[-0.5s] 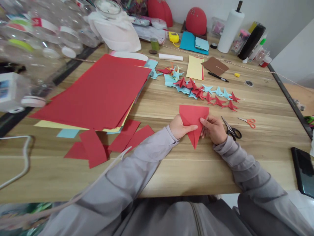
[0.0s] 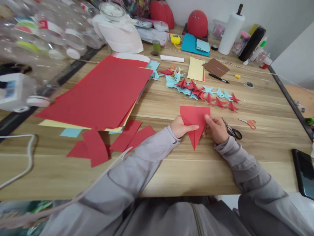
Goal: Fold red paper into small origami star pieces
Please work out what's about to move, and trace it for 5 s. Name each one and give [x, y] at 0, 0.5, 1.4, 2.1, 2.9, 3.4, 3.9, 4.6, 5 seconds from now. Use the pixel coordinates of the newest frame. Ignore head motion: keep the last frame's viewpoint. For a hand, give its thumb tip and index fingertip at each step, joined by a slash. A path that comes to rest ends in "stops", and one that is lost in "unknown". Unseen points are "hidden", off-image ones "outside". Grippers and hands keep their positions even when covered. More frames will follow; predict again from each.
folded red origami paper: [195, 121] [199, 117] [210, 111] [212, 110] [212, 108] [197, 111] [191, 105] [187, 104] [187, 107]
left hand: [202, 127]/[201, 121] [186, 103]/[184, 111] [209, 131]/[199, 135] [209, 138]/[201, 137] [209, 131]/[202, 135] [204, 122]/[199, 127] [199, 116]/[196, 120] [196, 112]/[191, 118] [185, 102]/[186, 109]
right hand: [206, 115]/[204, 124] [206, 115]/[206, 125] [200, 122]/[202, 126] [203, 118]/[206, 120] [203, 118]/[203, 123] [193, 130]/[199, 137] [193, 127]/[198, 134] [191, 129]/[200, 136] [192, 129]/[201, 138]

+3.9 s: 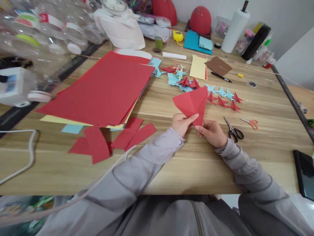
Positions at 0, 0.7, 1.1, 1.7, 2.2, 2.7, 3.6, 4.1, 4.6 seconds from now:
folded red origami paper: [193, 104] [189, 102] [189, 106] [190, 104] [200, 121] [207, 109] [195, 115] [198, 114] [199, 115]
left hand: [201, 115]/[198, 119] [198, 111]/[193, 117] [188, 100]/[188, 108] [202, 118]/[198, 118] [203, 137]/[203, 131] [203, 124]/[198, 125] [195, 124]/[195, 126] [193, 122]/[193, 124] [193, 120]/[192, 122]
right hand: [195, 126]/[199, 133] [192, 128]/[202, 135] [194, 128]/[203, 137] [196, 127]/[203, 137] [207, 116]/[210, 134] [222, 108]/[215, 122] [203, 123]/[198, 122] [201, 124]/[200, 124] [203, 120]/[204, 125]

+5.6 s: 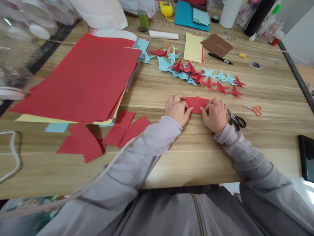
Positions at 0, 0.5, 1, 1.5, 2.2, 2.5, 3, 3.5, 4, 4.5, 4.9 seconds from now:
left hand: [191, 108]/[188, 112] [191, 109]/[188, 112] [191, 109]/[188, 113] [191, 109]/[188, 113] [190, 110]/[189, 111] [191, 109]/[196, 103] [193, 110]/[197, 104] [192, 110]/[197, 104] [191, 116]/[195, 108] [191, 119]/[194, 113] [190, 118]/[193, 113]
right hand: [201, 107]/[205, 114] [201, 109]/[204, 114] [201, 109]/[205, 114] [201, 109]/[204, 114] [201, 109]/[205, 114] [201, 109]/[205, 114] [203, 111]/[205, 108] [204, 117]/[194, 115] [201, 117]/[194, 115] [204, 118]/[195, 116] [207, 116]/[201, 118]

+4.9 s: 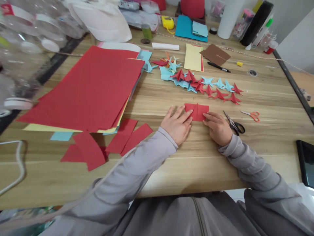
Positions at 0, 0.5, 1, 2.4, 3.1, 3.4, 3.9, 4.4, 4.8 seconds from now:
folded red origami paper: [197, 112] [196, 112] [199, 115] [191, 145] [195, 144] [196, 141] [198, 142] [200, 141] [201, 138]
left hand: [191, 125]/[194, 119] [192, 119]/[194, 116] [192, 113]/[194, 113] [193, 133]/[193, 137] [193, 132]/[194, 137] [194, 130]/[193, 135] [194, 131]/[194, 136] [193, 130]/[192, 133] [195, 126]/[193, 130]
right hand: [207, 122]/[201, 124] [201, 121]/[199, 116] [203, 117]/[215, 100] [199, 133]/[201, 134] [197, 130]/[202, 136] [198, 128]/[202, 133] [196, 129]/[198, 133] [198, 128]/[202, 132] [200, 124]/[204, 128]

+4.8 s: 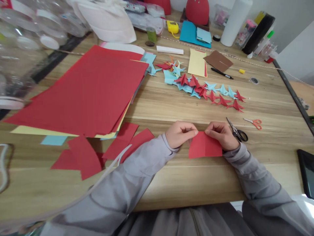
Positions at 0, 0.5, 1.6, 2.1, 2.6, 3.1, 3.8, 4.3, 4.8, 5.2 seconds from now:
folded red origami paper: [205, 146] [200, 148] [197, 151] [199, 131] [203, 127] [205, 131] [206, 126] stops
left hand: [199, 133]/[197, 137] [197, 135]/[196, 140] [198, 138]/[197, 143] [195, 121]/[194, 121] [199, 125]/[195, 122] [195, 127]/[199, 124] [203, 127]/[199, 128] stops
right hand: [204, 131]/[207, 136] [201, 137]/[203, 139] [199, 140]/[202, 142] [203, 130]/[202, 128] [206, 128]/[203, 122] [208, 127]/[206, 123] [205, 128]/[204, 129] [200, 132]/[202, 132] [199, 133]/[201, 133] [199, 135]/[201, 135]

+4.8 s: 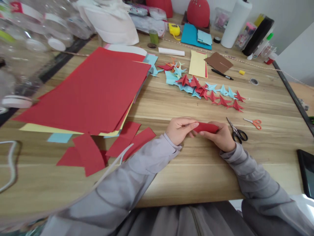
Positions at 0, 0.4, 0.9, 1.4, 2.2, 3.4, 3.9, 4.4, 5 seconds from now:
folded red origami paper: [206, 128] [207, 128] [206, 127] [206, 128] [201, 120] [199, 123] [201, 129] stops
left hand: [202, 124]/[201, 126] [203, 125]/[201, 127] [207, 132]/[200, 131] [206, 131]/[199, 131] [199, 121]/[193, 120] [196, 120]/[198, 121] [198, 123]/[200, 124] [199, 124]/[199, 125] [203, 121]/[197, 126]
right hand: [199, 132]/[202, 132] [199, 134]/[201, 134] [200, 133]/[202, 134] [200, 132]/[199, 133] [206, 123]/[206, 133] [215, 119]/[214, 128] [205, 125]/[206, 125] [207, 124]/[210, 127] [211, 120]/[213, 126]

